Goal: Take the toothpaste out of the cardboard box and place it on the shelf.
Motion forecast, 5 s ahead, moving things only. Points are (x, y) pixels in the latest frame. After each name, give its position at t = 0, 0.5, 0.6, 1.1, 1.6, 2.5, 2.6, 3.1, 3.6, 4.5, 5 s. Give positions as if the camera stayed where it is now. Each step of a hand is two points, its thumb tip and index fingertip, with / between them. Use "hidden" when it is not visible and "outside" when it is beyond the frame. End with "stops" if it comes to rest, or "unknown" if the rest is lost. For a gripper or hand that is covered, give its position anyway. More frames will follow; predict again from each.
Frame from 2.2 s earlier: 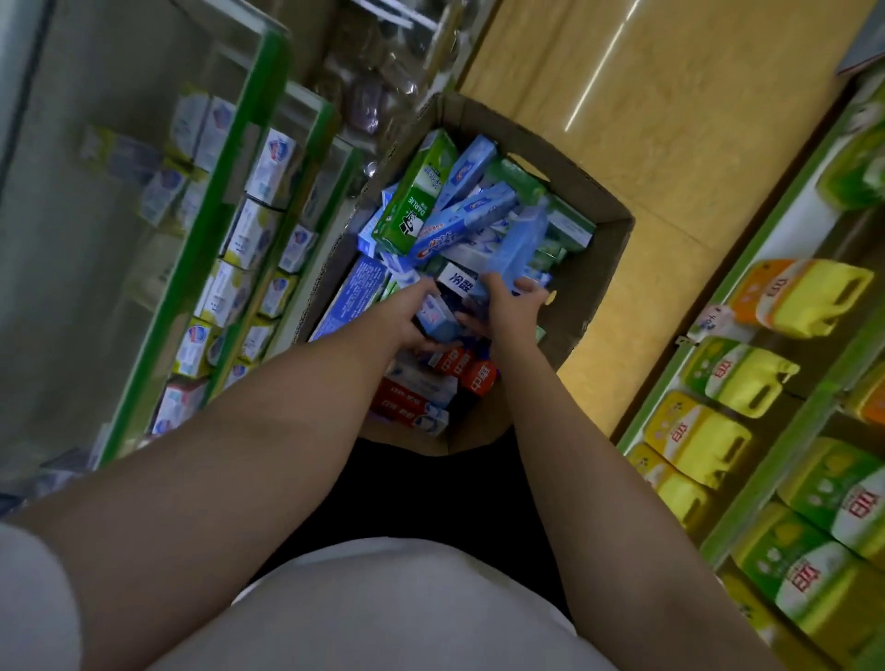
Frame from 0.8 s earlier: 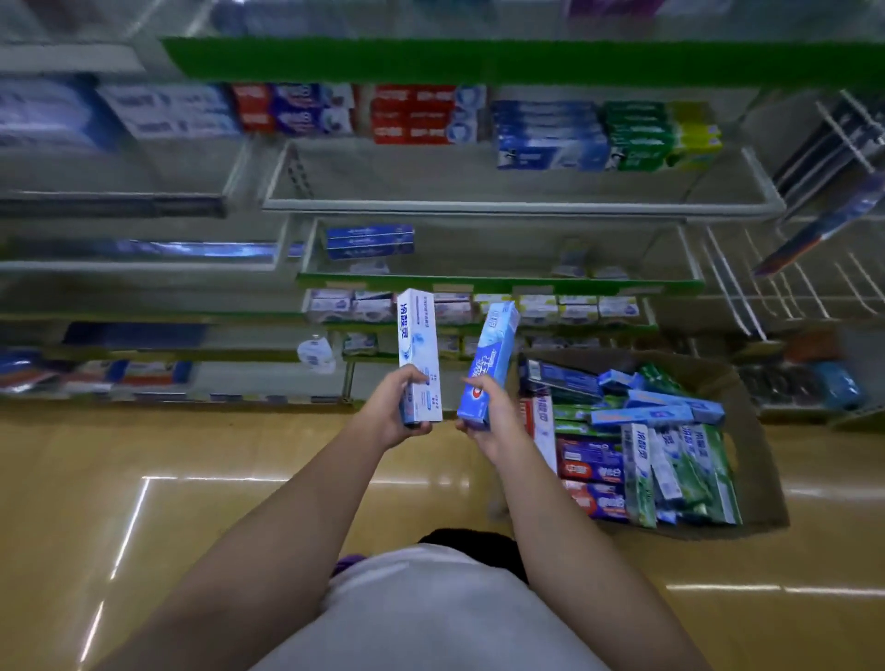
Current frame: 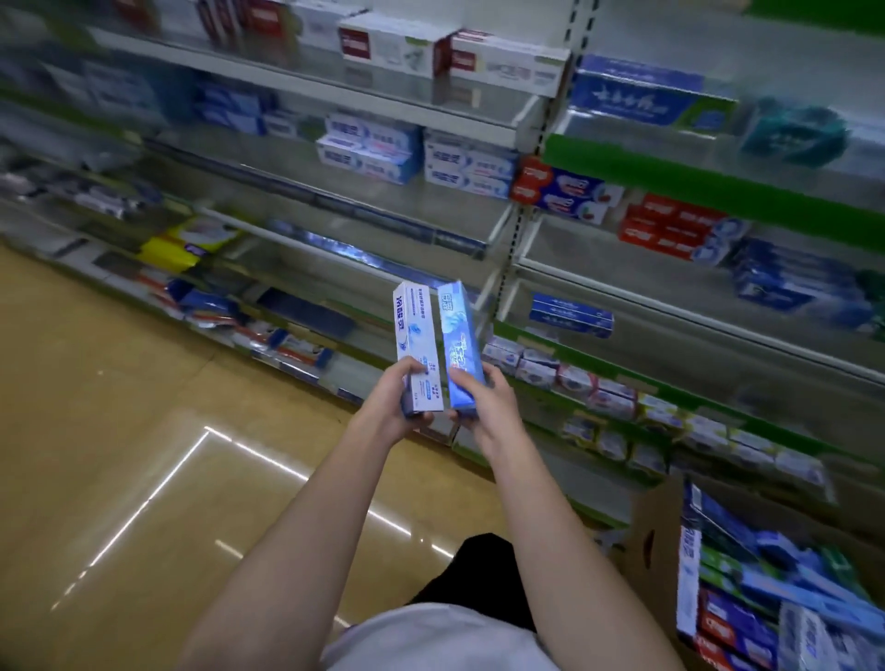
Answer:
white and blue toothpaste box: (418, 346) (332, 277) (312, 258) (258, 190) (288, 162) (416, 179) (430, 184) (431, 187) (425, 168) (439, 195) (445, 191)
blue Crest toothpaste box: (460, 346) (375, 269) (350, 250) (287, 183) (320, 160) (436, 197) (450, 199) (465, 212) (466, 208) stops
left hand: (427, 376)/(439, 367) (345, 302)/(347, 299) (324, 282)/(327, 280) (267, 199)/(266, 212) (283, 173)/(281, 160) (398, 188)/(407, 171) (410, 201)/(415, 187) (421, 188)/(416, 191) (431, 185)/(434, 175) (405, 180)/(399, 191) (417, 180)/(402, 156)
right hand: (447, 369)/(462, 368) (368, 304)/(378, 285) (346, 284)/(355, 267) (283, 212)/(289, 203) (305, 176)/(317, 174) (418, 209)/(432, 211) (430, 209)/(446, 214) (448, 217)/(462, 226) (449, 217)/(459, 223) (455, 204)/(470, 210) (456, 209)/(474, 215)

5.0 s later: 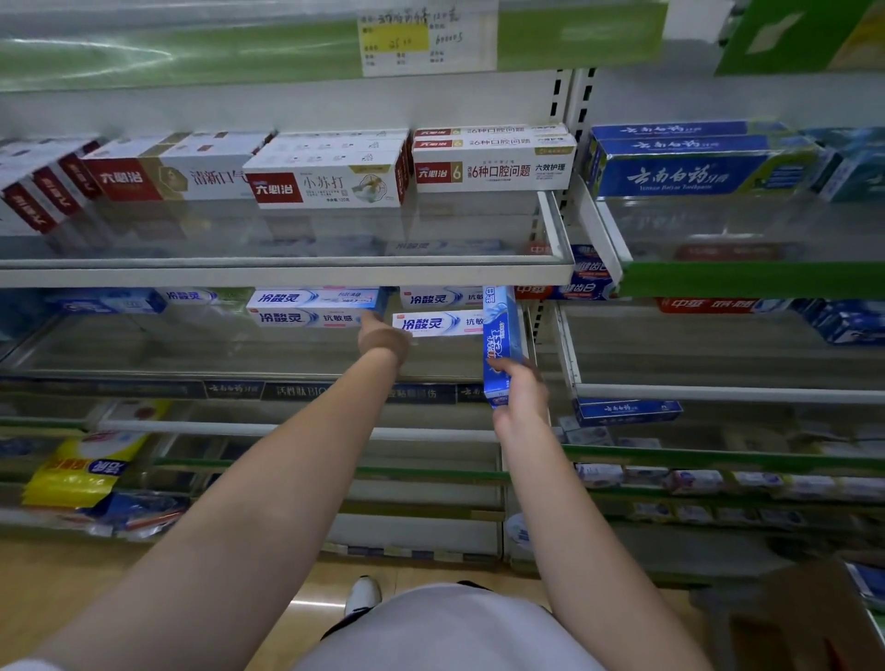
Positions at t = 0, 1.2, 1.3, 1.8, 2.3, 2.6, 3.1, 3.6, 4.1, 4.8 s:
white and blue toothpaste box: (444, 324) (451, 334) (446, 333) (444, 308) stops
blue Crest toothpaste box: (499, 344) (505, 344) (507, 344) (509, 344) (505, 345) (480, 347) (361, 358) (216, 377) (63, 395) (64, 334)
left hand: (404, 322)/(371, 296) (422, 341)/(415, 332) (452, 349)/(451, 347) (471, 350)/(466, 319) (426, 339)/(423, 320) (432, 329)/(431, 332) (363, 333)/(370, 344) (208, 362)/(218, 372) (47, 393)/(48, 400) (54, 342)/(62, 340)
right hand: (485, 359)/(506, 355) (492, 361)/(511, 358) (492, 360)/(513, 356) (494, 360)/(517, 356) (489, 363)/(512, 356) (470, 367)/(483, 361) (387, 379)/(393, 380) (283, 384)/(296, 385) (147, 383)/(147, 380) (132, 326)/(133, 308)

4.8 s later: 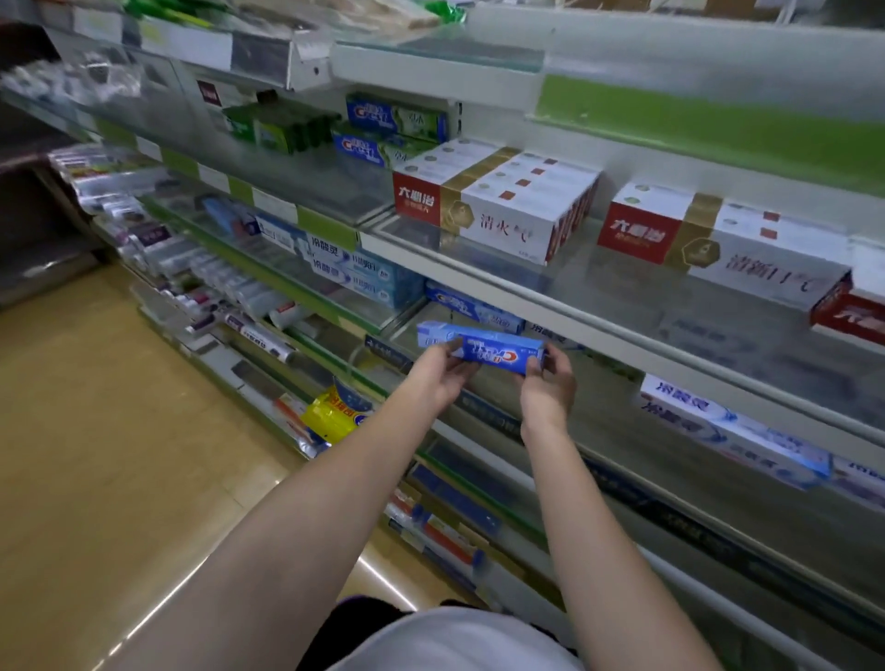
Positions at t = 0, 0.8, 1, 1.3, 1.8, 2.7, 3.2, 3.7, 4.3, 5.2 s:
white and blue toothpaste box: (860, 484) (860, 484) (860, 484) (860, 484) (860, 484) (860, 484) (860, 484) (860, 484) (860, 484) outside
blue Crest toothpaste box: (480, 347) (443, 339) (443, 331) (463, 340) (471, 343) (469, 324) (469, 317) stops
left hand: (460, 347)/(467, 348) (438, 354)/(444, 353) (422, 346)/(430, 336) (400, 319)/(427, 313) (416, 328)/(433, 310) (426, 329)/(433, 293) (436, 333)/(446, 309) (492, 346)/(498, 350) (777, 520)/(782, 529) (865, 554)/outside
right hand: (531, 362)/(538, 344) (454, 328)/(460, 333) (450, 328)/(463, 332) (475, 353)/(501, 362) (480, 368)/(512, 355) (476, 341)/(498, 340) (470, 343)/(501, 333) (521, 376)/(518, 366) (815, 566)/(816, 557) outside

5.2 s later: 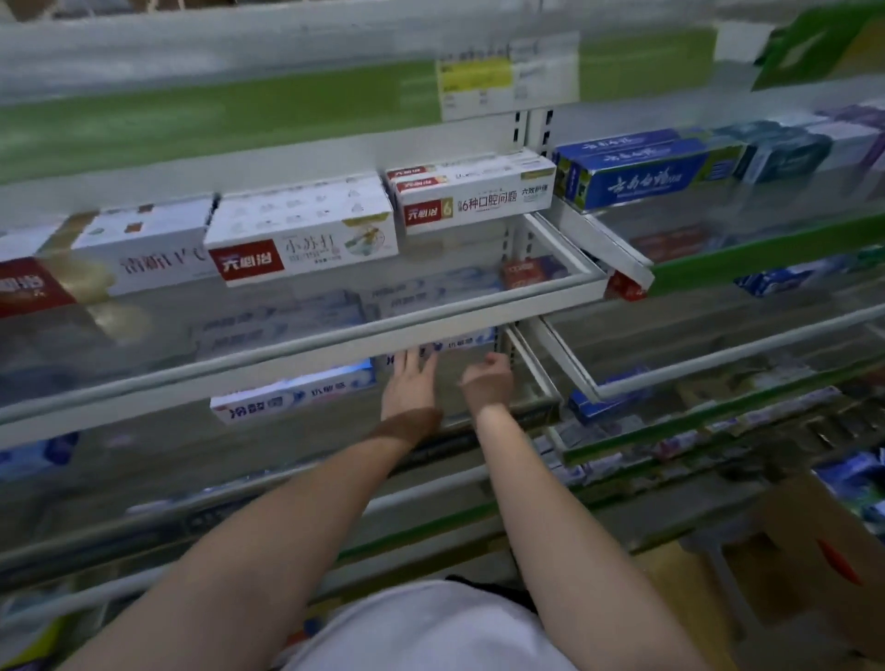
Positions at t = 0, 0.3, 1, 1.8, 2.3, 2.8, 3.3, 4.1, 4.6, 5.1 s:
left hand: (424, 399)/(434, 343) (435, 402)/(440, 349) (430, 401)/(427, 346) (414, 372)/(390, 359) (403, 357)/(391, 367) (402, 361)/(404, 368) (396, 363)/(399, 370) (312, 384)/(318, 399) (243, 420)/(208, 410) (216, 405)/(218, 406)
right hand: (471, 369)/(481, 359) (481, 367)/(487, 345) (477, 369)/(492, 334) (488, 353)/(490, 335) (476, 346)/(472, 340) (477, 335)/(491, 324) (473, 355)/(480, 344) (373, 392)/(376, 374) (352, 394)/(355, 383) (347, 389)/(360, 380)

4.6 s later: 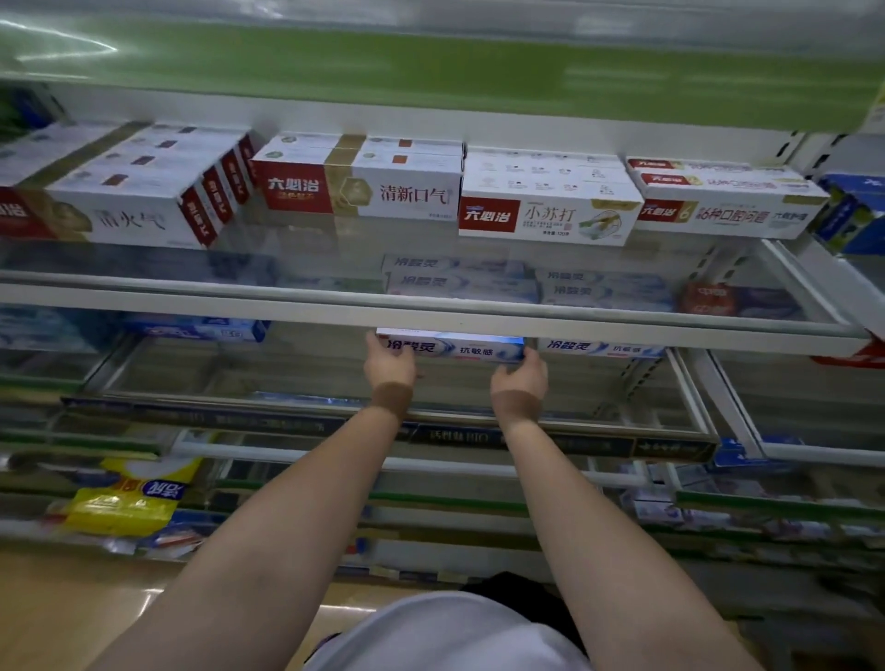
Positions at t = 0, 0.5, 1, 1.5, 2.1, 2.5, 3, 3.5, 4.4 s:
left hand: (403, 353)/(374, 334) (389, 332)/(384, 333) (395, 339)/(400, 342) (401, 340)/(404, 339) (427, 336)/(404, 329) (448, 340)/(408, 337) (457, 340)/(410, 330) (453, 337)/(395, 331) (413, 349)/(388, 348)
right hand: (507, 363)/(511, 354) (501, 356)/(514, 352) (496, 356)/(512, 357) (491, 354)/(505, 356) (490, 352)/(510, 354) (489, 352)/(508, 355) (499, 353)/(511, 353) (499, 354)/(511, 349) (508, 371)/(521, 355)

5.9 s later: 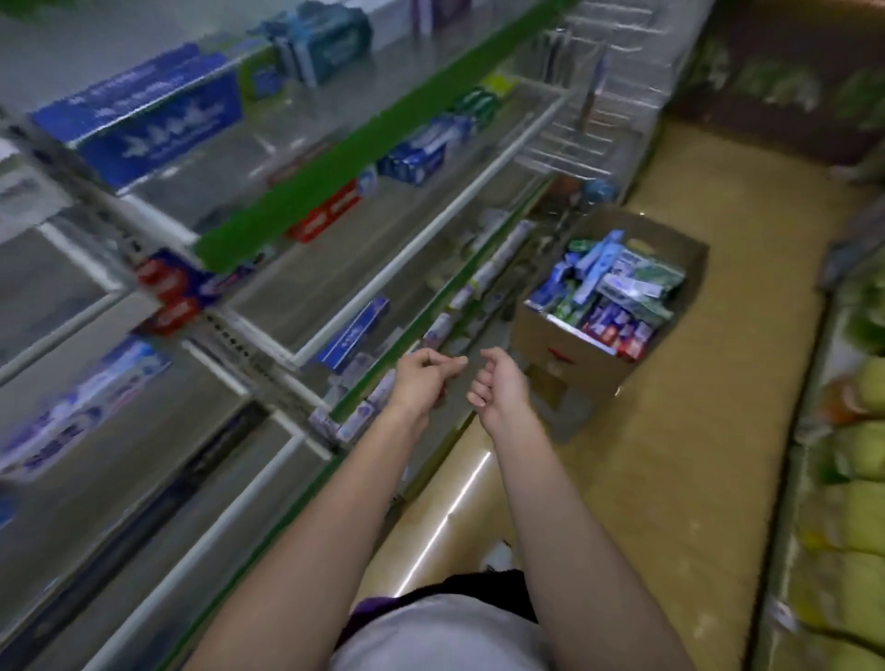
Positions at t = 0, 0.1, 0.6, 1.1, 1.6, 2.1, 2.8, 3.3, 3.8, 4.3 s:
light blue toothpaste box: (600, 250) (600, 250) (600, 250) (600, 250) (600, 250) (600, 250) (600, 250) (609, 249) (606, 232) (553, 239)
light blue toothpaste box: (597, 273) (597, 273) (597, 273) (597, 273) (597, 273) (597, 273) (597, 273) (619, 271) (613, 261) (569, 264)
left hand: (464, 363)/(451, 369) (491, 349)/(487, 352) (597, 320)/(584, 320) (603, 266)/(606, 268) (619, 249)/(611, 247) (598, 237)/(605, 244) (596, 259)/(576, 263) (609, 265)/(594, 265) (604, 248)/(606, 244) (562, 260)/(556, 266)
right hand: (479, 359)/(491, 368) (512, 347)/(525, 356) (602, 342)/(599, 342) (629, 281)/(633, 278) (645, 260)/(643, 258) (642, 241)/(637, 244) (618, 255)/(615, 263) (621, 259)/(622, 270) (636, 226)/(639, 236) (599, 217)/(600, 221)

